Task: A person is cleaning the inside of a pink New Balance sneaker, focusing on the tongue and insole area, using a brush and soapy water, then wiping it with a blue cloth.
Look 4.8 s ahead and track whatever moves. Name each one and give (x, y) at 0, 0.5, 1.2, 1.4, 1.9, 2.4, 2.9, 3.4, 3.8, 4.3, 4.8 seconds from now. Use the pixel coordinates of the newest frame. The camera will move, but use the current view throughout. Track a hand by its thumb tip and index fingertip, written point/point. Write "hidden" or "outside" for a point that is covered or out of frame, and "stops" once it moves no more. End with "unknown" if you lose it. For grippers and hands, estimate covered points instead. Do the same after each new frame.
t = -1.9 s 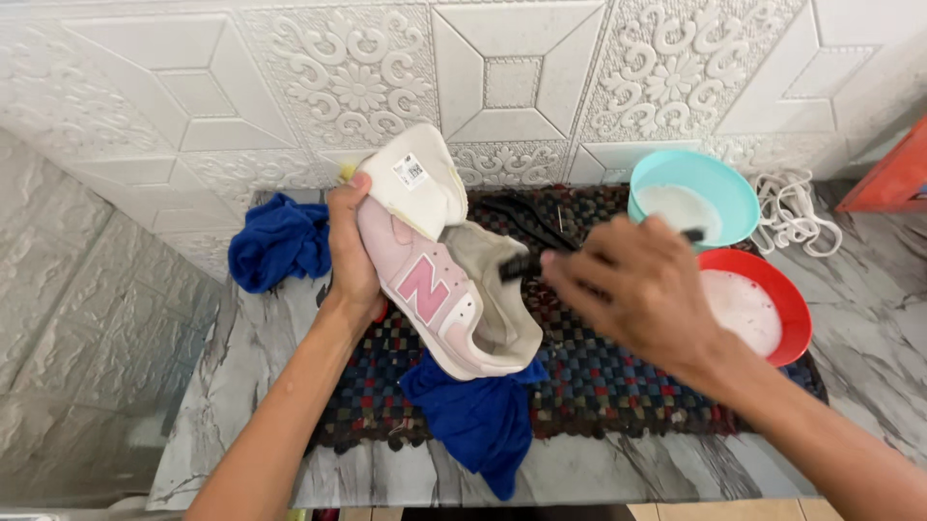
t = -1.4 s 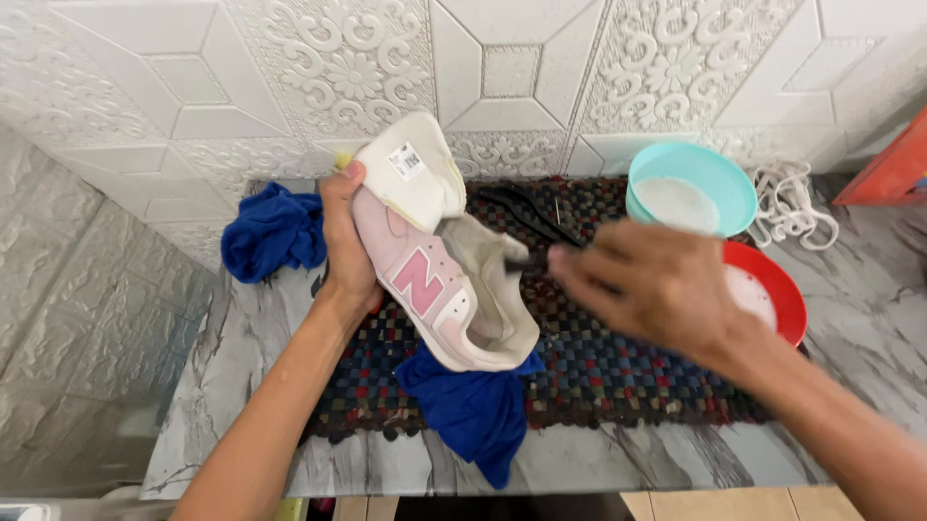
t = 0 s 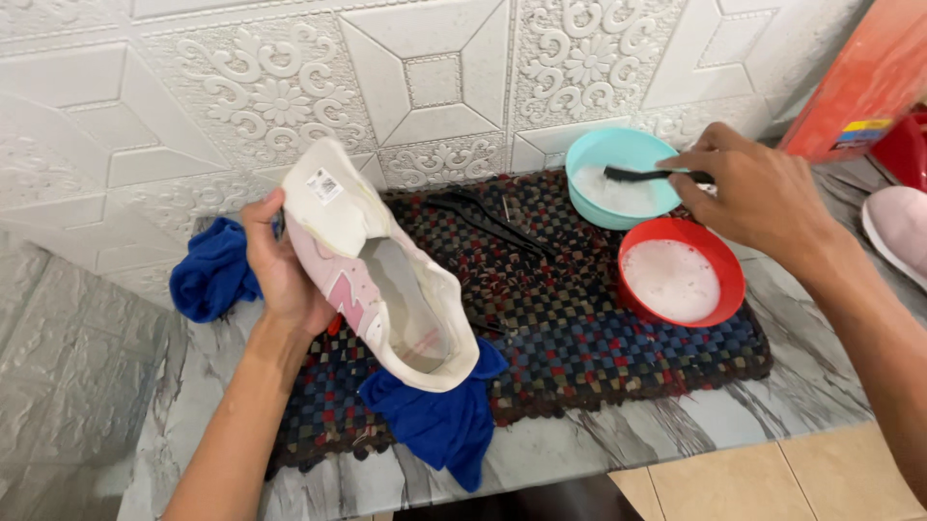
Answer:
pink New Balance sneaker: (372, 271) (363, 283) (368, 281) (363, 287) (367, 283) (368, 277) (368, 278) (363, 282) (369, 278) stops
black scrubbing brush: (663, 175) (740, 247) (595, 283) (506, 349) (502, 313) (506, 267) (490, 280) (484, 265) (473, 284) (498, 320) (639, 163)
left hand: (277, 204)/(325, 198) (266, 214)/(349, 195) (262, 213)/(344, 190) (258, 216)/(341, 198) (264, 214)/(322, 209) (264, 214)/(312, 212) (268, 211)/(325, 210) (260, 214)/(342, 200) (263, 211)/(336, 199) (267, 213)/(339, 197) (269, 209)/(338, 190)
right hand: (680, 187)/(665, 171) (764, 263)/(748, 241) (611, 312)/(604, 296) (509, 370)/(502, 356) (502, 314)/(520, 329) (502, 277)/(517, 271) (472, 288)/(559, 295) (479, 281)/(492, 281) (473, 306)/(484, 296) (492, 343)/(500, 327) (666, 173)/(654, 168)

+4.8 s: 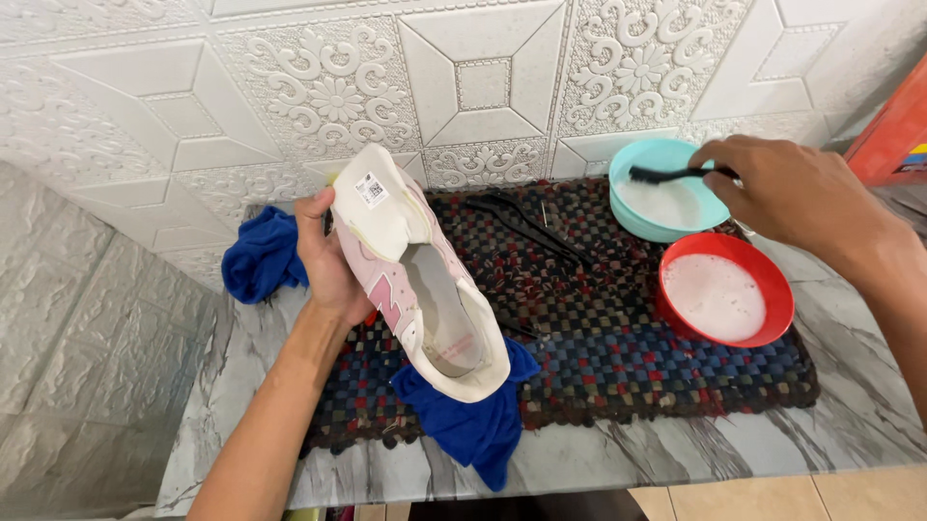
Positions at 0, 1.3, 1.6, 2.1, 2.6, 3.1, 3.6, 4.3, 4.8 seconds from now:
pink New Balance sneaker: (416, 275) (413, 276) (422, 268) (420, 266) (418, 265) (422, 264) (421, 266) (380, 246) (321, 211)
black scrubbing brush: (690, 172) (790, 256) (702, 279) (555, 300) (538, 287) (553, 258) (477, 268) (737, 209) (722, 251)
left hand: (326, 199)/(389, 185) (323, 208)/(398, 182) (330, 199)/(377, 201) (335, 198)/(370, 202) (334, 198)/(365, 209) (338, 197)/(369, 201) (337, 201)/(378, 206) (267, 224)/(317, 177) (181, 226)/(207, 234)
right hand: (718, 183)/(704, 178) (848, 283)/(828, 263) (738, 306)/(701, 286) (533, 326)/(533, 308) (542, 297)/(563, 306) (533, 259)/(539, 269) (557, 275)/(501, 274) (770, 229)/(749, 207) (743, 285)/(752, 280)

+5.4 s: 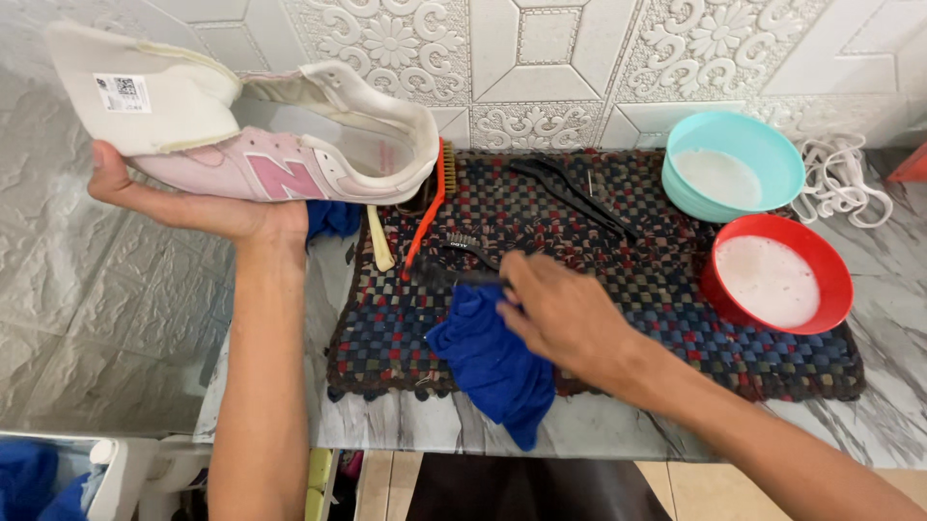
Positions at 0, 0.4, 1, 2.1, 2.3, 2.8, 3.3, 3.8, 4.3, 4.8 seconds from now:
pink New Balance sneaker: (253, 133) (241, 133) (241, 130) (227, 131) (229, 130) (292, 133) (447, 194) (455, 199) stops
black scrubbing brush: (478, 276) (529, 230) (541, 224) (543, 222) (542, 221) (632, 152) (691, 126) (773, 127) (822, 141) (871, 251)
blue cloth: (490, 357) (490, 357) (490, 357) (509, 300) (525, 329) stops
left hand: (106, 156)/(135, 111) (92, 158)/(113, 120) (99, 157)/(109, 93) (80, 163)/(89, 91) (86, 164)/(89, 107) (153, 145)/(169, 139) (340, 174)/(390, 126) (351, 181)/(405, 128) (354, 183)/(404, 129) (353, 175)/(402, 141)
right hand: (504, 312)/(516, 300) (545, 285)/(566, 271) (549, 275)/(567, 260) (530, 259)/(574, 262) (534, 278)/(553, 232) (596, 202)/(650, 220) (692, 156)/(706, 194) (798, 145)/(785, 129) (847, 158)/(845, 141) (907, 278)/(900, 251)

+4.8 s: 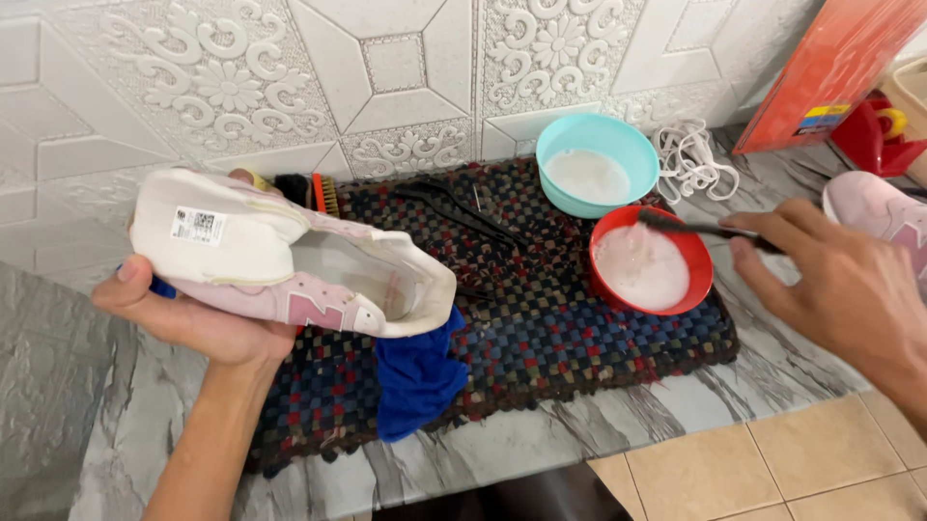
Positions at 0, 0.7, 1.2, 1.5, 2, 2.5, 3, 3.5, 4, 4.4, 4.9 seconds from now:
pink New Balance sneaker: (287, 260) (288, 271) (281, 271) (284, 266) (288, 266) (282, 265) (283, 263) (292, 258) (327, 234) (366, 229) (367, 226)
black scrubbing brush: (713, 230) (489, 304) (482, 273) (471, 296) (486, 289) (630, 125) (664, 144) (691, 269) (524, 267) (468, 240) (474, 233)
left hand: (137, 264)/(217, 206) (136, 286)/(192, 218) (138, 281)/(208, 242) (136, 273)/(195, 205) (142, 273)/(197, 191) (136, 279)/(195, 196) (139, 272)/(207, 207) (155, 267)/(213, 204) (203, 217)/(230, 146) (284, 189)/(295, 127) (285, 192)/(296, 114)
right hand: (742, 251)/(734, 227) (497, 320)/(508, 321) (492, 268)/(529, 298) (481, 317)/(507, 326) (499, 309)/(545, 336) (659, 147)/(650, 125) (679, 153)/(676, 138) (703, 284)/(697, 265) (567, 280)/(534, 267) (502, 271)/(475, 240) (522, 274)/(476, 236)

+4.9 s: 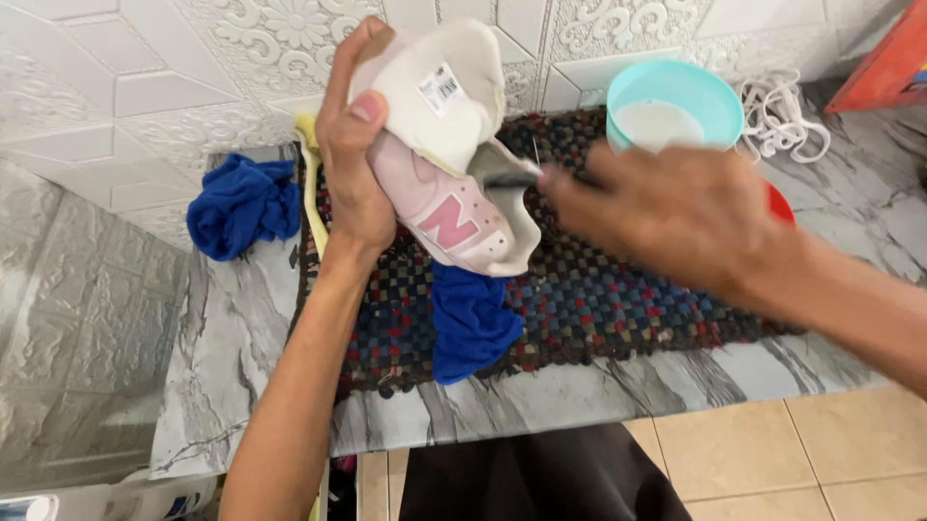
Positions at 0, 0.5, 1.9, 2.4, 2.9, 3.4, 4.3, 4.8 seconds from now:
pink New Balance sneaker: (445, 159) (435, 159) (405, 163) (402, 156) (405, 166) (407, 170) (402, 164) (388, 164)
black scrubbing brush: (543, 178) (543, 187) (704, 95) (754, 230) (751, 188) (546, 253) (568, 219) (559, 240)
left hand: (373, 114)/(378, 37) (369, 122)/(370, 41) (296, 131)/(345, 73) (291, 129)/(339, 85) (299, 139)/(335, 71) (306, 145)/(343, 70) (288, 105)/(332, 71) (285, 117)/(329, 80)
right hand: (591, 224)/(545, 181) (647, 246)/(537, 201) (733, 115)/(705, 95) (774, 254)/(759, 220) (802, 212)/(777, 189) (549, 251)/(591, 279) (584, 240)/(595, 249) (581, 259)/(584, 263)

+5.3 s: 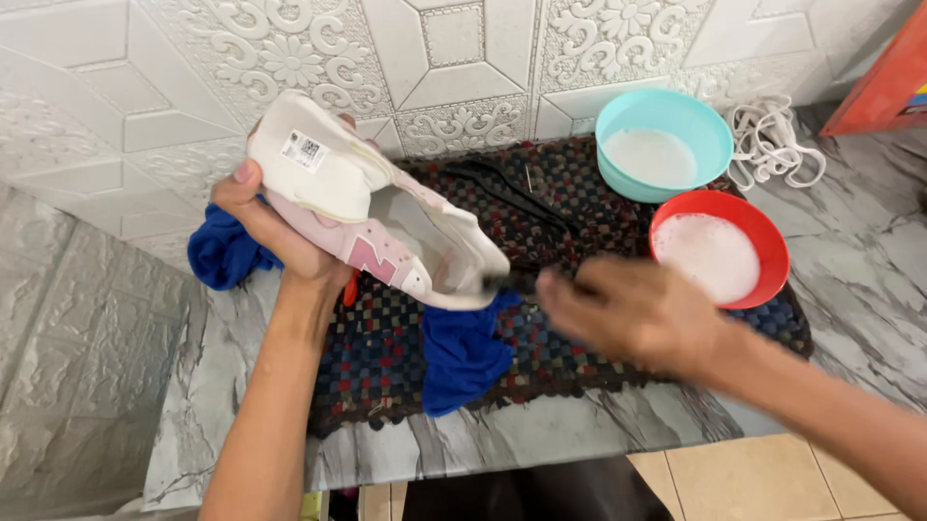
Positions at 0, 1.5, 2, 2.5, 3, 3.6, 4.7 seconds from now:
pink New Balance sneaker: (371, 205) (384, 218) (395, 213) (407, 214) (397, 213) (392, 209) (405, 231)
black scrubbing brush: (536, 284) (689, 142) (732, 134) (751, 258) (723, 236) (505, 270) (529, 288)
left hand: (262, 170)/(320, 120) (275, 188)/(339, 148) (283, 189)/(343, 119) (310, 188)/(354, 169) (295, 193)/(339, 137) (283, 184)/(333, 129) (325, 227)/(365, 135)
right hand: (565, 313)/(558, 311) (711, 154)/(701, 139) (760, 156)/(755, 136) (768, 277)/(771, 244) (780, 266)/(756, 242) (526, 282)/(511, 274) (532, 302)/(533, 295)

